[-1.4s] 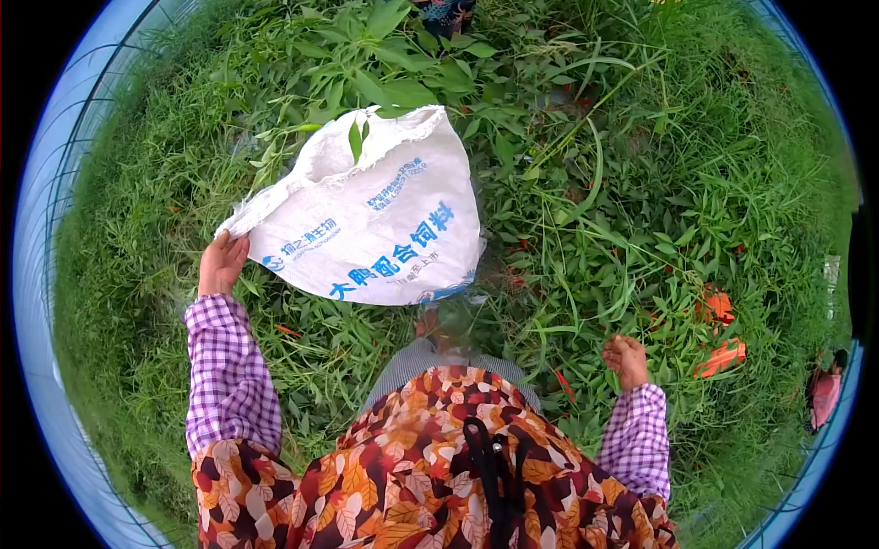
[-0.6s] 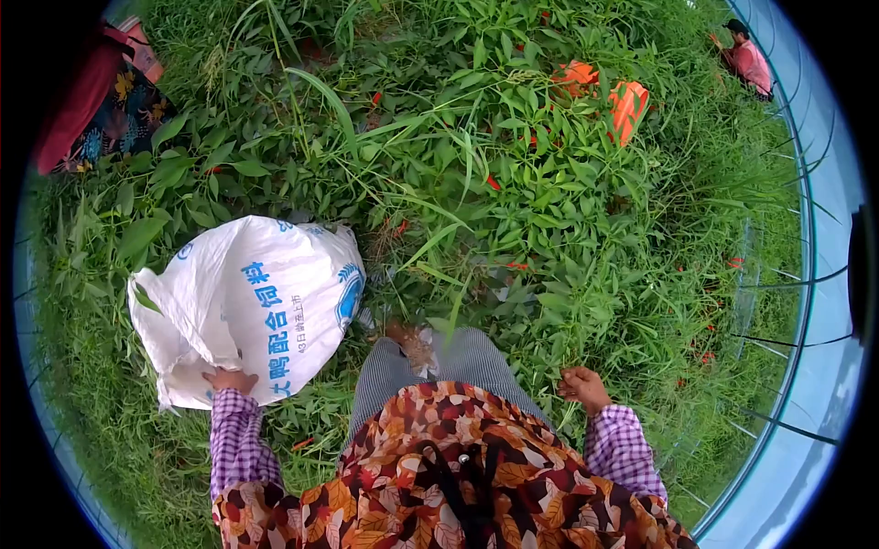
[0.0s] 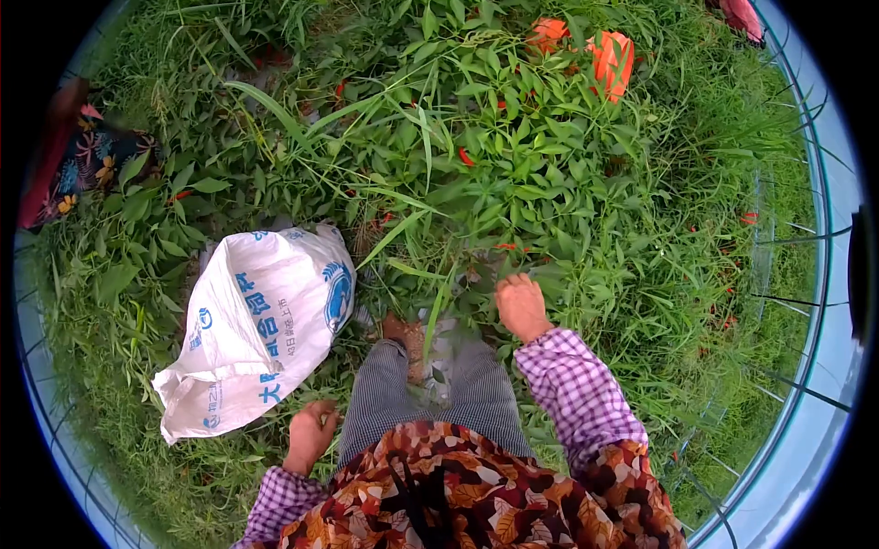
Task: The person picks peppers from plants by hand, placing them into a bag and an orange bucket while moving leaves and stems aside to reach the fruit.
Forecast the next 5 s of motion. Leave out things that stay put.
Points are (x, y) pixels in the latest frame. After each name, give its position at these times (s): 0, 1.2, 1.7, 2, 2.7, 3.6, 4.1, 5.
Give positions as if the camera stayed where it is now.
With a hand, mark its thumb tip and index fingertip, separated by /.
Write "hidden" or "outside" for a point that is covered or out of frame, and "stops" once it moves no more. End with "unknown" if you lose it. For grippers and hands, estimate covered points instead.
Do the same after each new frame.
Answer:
red chili pepper: (508, 247) (581, 229) (396, 339) (469, 312) (530, 325) (525, 340) (519, 345) (526, 337)
red chili pepper: hidden hidden hidden hidden hidden (598, 300) (650, 294) (519, 262)
left hand: (333, 414)/(329, 404) (420, 399)/(417, 388) (434, 331)/(437, 322) (507, 316)/(505, 309) (529, 322)/(530, 315) (520, 336)/(522, 328) (515, 341)/(518, 330) (523, 336)/(524, 320)
right hand: (504, 298)/(505, 293) (598, 263)/(594, 268) (533, 294)/(543, 268) (554, 317)/(562, 304) (560, 336)/(560, 327) (572, 305)/(566, 305) (631, 305)/(625, 297) (530, 274)/(520, 263)

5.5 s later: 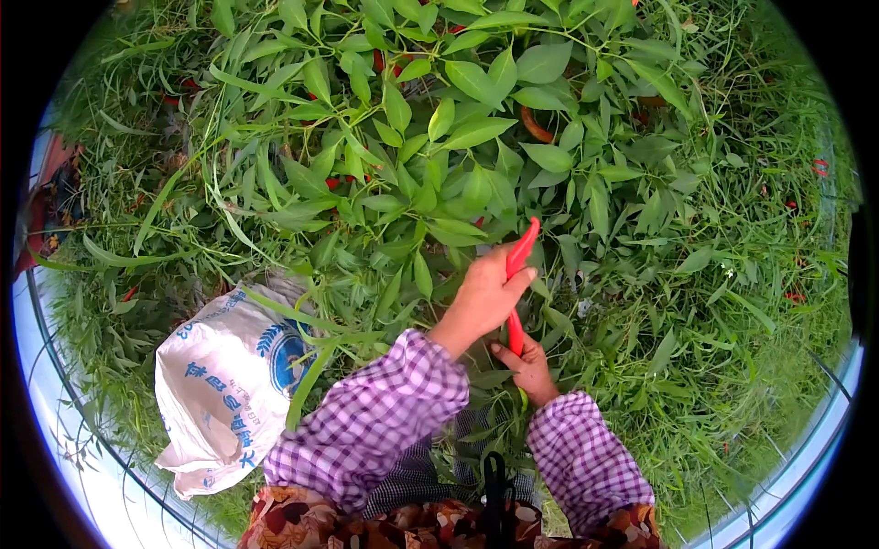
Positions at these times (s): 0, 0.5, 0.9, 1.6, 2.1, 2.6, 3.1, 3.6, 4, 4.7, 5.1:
red chili pepper: (521, 250) (490, 238) (445, 305) (457, 342) (492, 364) (501, 368) (494, 356) (341, 408) (310, 436) (271, 494) (331, 511)
red chili pepper: (515, 329) (557, 322) (639, 289) (493, 359) (566, 235) (514, 314) (619, 322) (401, 428) (311, 426) (289, 513) (324, 498)
red chili pepper: hidden hidden hidden hidden (467, 286) (531, 261) (586, 239) (405, 379) (294, 389) (249, 481) (352, 474)
left hand: (529, 272)/(522, 258) (488, 259)/(477, 248) (450, 314)/(454, 297) (462, 353)/(466, 329) (475, 361)/(486, 342) (485, 367)/(490, 349) (471, 364)/(485, 342) (358, 420)/(387, 377) (321, 454)/(327, 415) (294, 522)/(298, 500) outside/(370, 512)
right hand: (495, 348)/(492, 333) (527, 335)/(517, 336) (601, 298)/(600, 288) (513, 353)/(508, 336) (549, 296)/(559, 263) (545, 340)/(548, 311) (582, 346)/(577, 312) (432, 468)/(429, 445) (289, 415)/(299, 400) (259, 540)/(248, 487) (310, 546)/(304, 490)

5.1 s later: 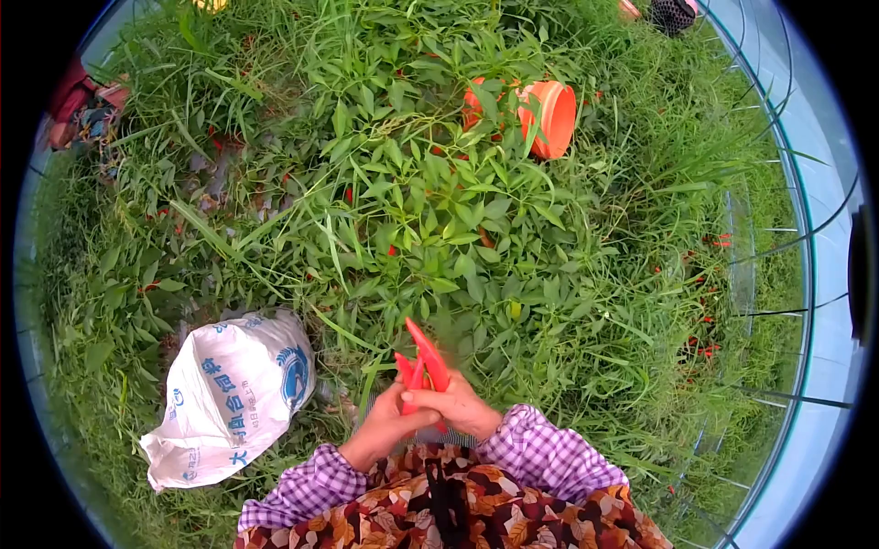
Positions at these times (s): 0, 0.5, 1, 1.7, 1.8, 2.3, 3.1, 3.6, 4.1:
white woven sack with blue print: (231, 398) (231, 398) (231, 398) (225, 390) (221, 397) (211, 413) (232, 402) (233, 400) (237, 382)
red chili pepper: (411, 384) (402, 381) (264, 505) (207, 508) (192, 493) (170, 442) hidden hidden hidden
red chili pepper: (409, 373) (415, 402) (292, 513) (210, 506) (194, 494) (181, 437) hidden hidden hidden
red chili pepper: (429, 354) (439, 366) (279, 476) (214, 490) (197, 481) (196, 424) hidden hidden hidden
left hand: (436, 415)/(431, 385) (428, 412)/(426, 376) (299, 512)/(291, 493) (228, 521)/(216, 510) (208, 512)/(196, 506) (180, 440)/(178, 436) (198, 485)/(199, 480) (225, 502)/(218, 480) (281, 520)/(271, 498)
right hand: (407, 394)/(400, 367) (410, 395)/(404, 392) (338, 455)/(332, 438) (239, 464)/(220, 435) (220, 454)/(212, 436) (191, 449)/(176, 435) (347, 461)/(341, 440) (510, 425)/(512, 412) (523, 422)/(525, 416)

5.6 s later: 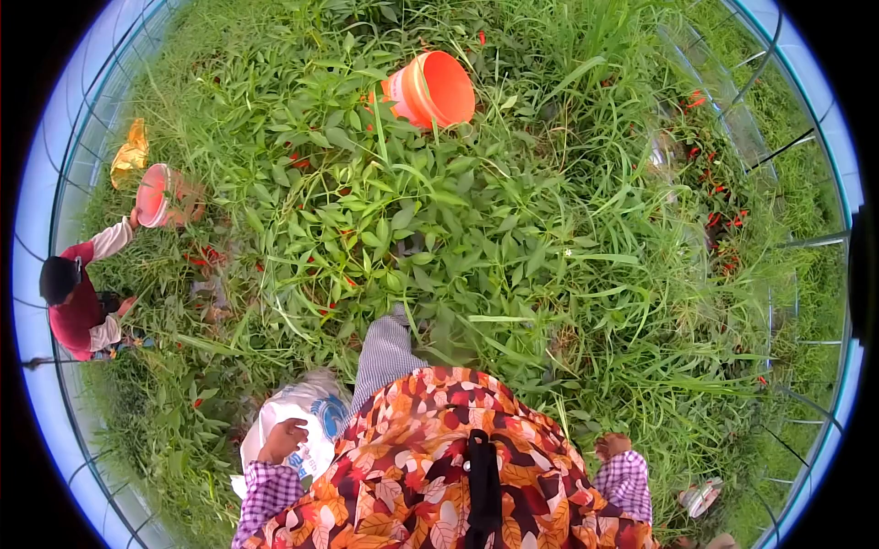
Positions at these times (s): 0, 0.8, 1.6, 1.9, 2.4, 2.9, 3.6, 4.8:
red chili pepper: hidden hidden hidden (335, 285) (335, 285) (341, 286) (326, 391) hidden
red chili pepper: hidden hidden hidden hidden (336, 252) (347, 246) (308, 257) (384, 265)
left hand: (306, 434)/(307, 424) (261, 308)/(269, 311) (324, 264)/(321, 258) (342, 262)/(341, 260) (321, 297)/(322, 292) (360, 294)/(356, 282) (321, 342)/(322, 343) (311, 318)/(314, 315)
right hand: (608, 435)/(606, 434) (441, 171)/(443, 163) (343, 261)/(346, 260) (346, 246)/(347, 232) (342, 232)/(347, 230) (342, 221)/(352, 222) (299, 227)/(306, 231) (371, 260)/(376, 260)

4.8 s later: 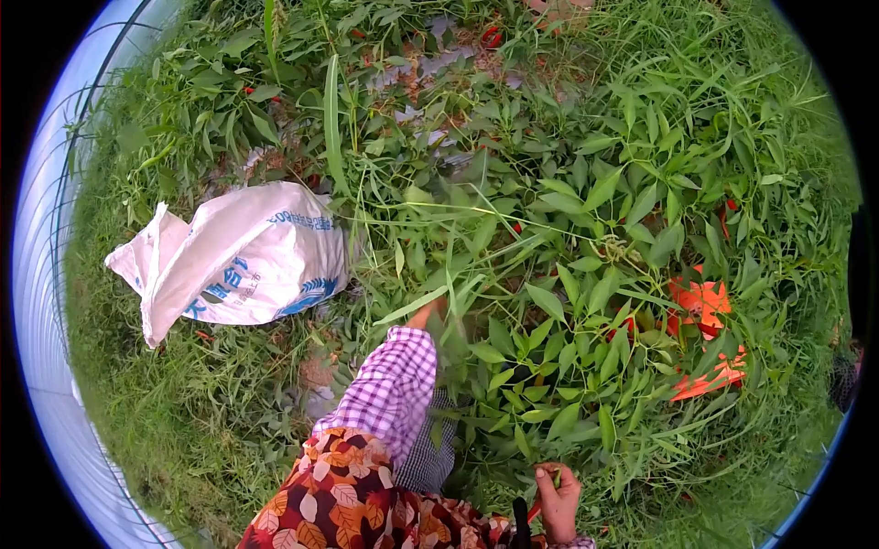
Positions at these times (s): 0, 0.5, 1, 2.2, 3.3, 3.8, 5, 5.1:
red chili pepper: hidden hidden hidden hidden (404, 224) (610, 373) hidden hidden
red chili pepper: (534, 509) (532, 504) hidden (530, 391) (528, 378) (589, 371) hidden hidden
left hand: (440, 276)/(443, 271) (430, 278)/(433, 284) (430, 337)/(435, 335) (495, 247)/(489, 249) (445, 184)/(446, 196) (646, 345)/(636, 346) (565, 390)/(592, 374) (559, 398)/(587, 381)
right hand: (540, 470)/(539, 470) (537, 462)/(536, 463) (486, 310)/(497, 288) (486, 369)/(479, 342) (492, 347)/(486, 314) (568, 396)/(603, 331) (728, 419)/(724, 418) (729, 430)/(728, 424)

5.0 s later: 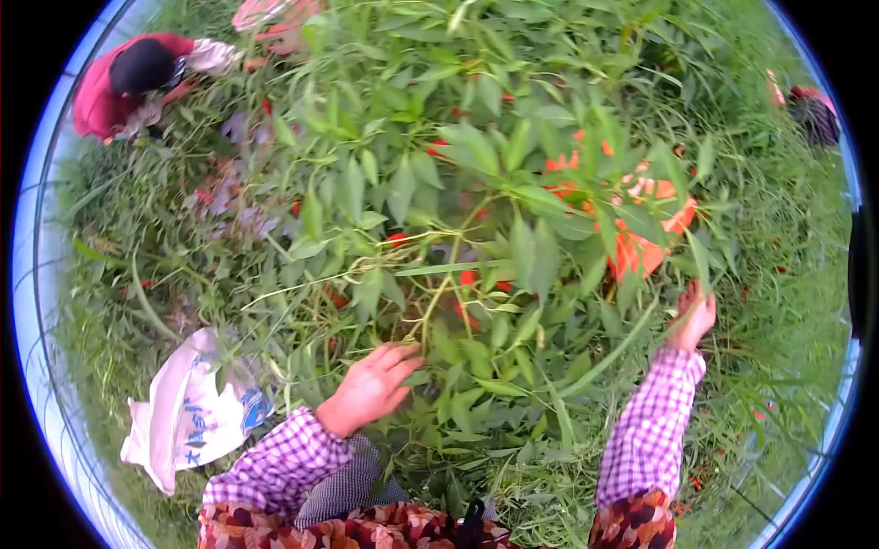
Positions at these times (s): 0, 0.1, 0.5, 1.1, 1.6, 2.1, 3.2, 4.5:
red chili pepper: hidden hidden hidden hidden (389, 274) (267, 344) (329, 361) (313, 327)
left hand: (405, 390)/(421, 361) (416, 398)/(429, 368) (438, 407)/(446, 384) (445, 412)/(444, 384) (399, 281)/(399, 264) (329, 323)/(329, 321) (374, 353)/(379, 344) (366, 333)/(377, 312)
right hand: (704, 278)/(701, 278) (684, 310)/(680, 300) (395, 282)/(409, 270) (406, 273)/(398, 259) (409, 279)/(404, 253) (429, 298)/(406, 278) (407, 286)/(402, 280) (392, 344)/(391, 324)

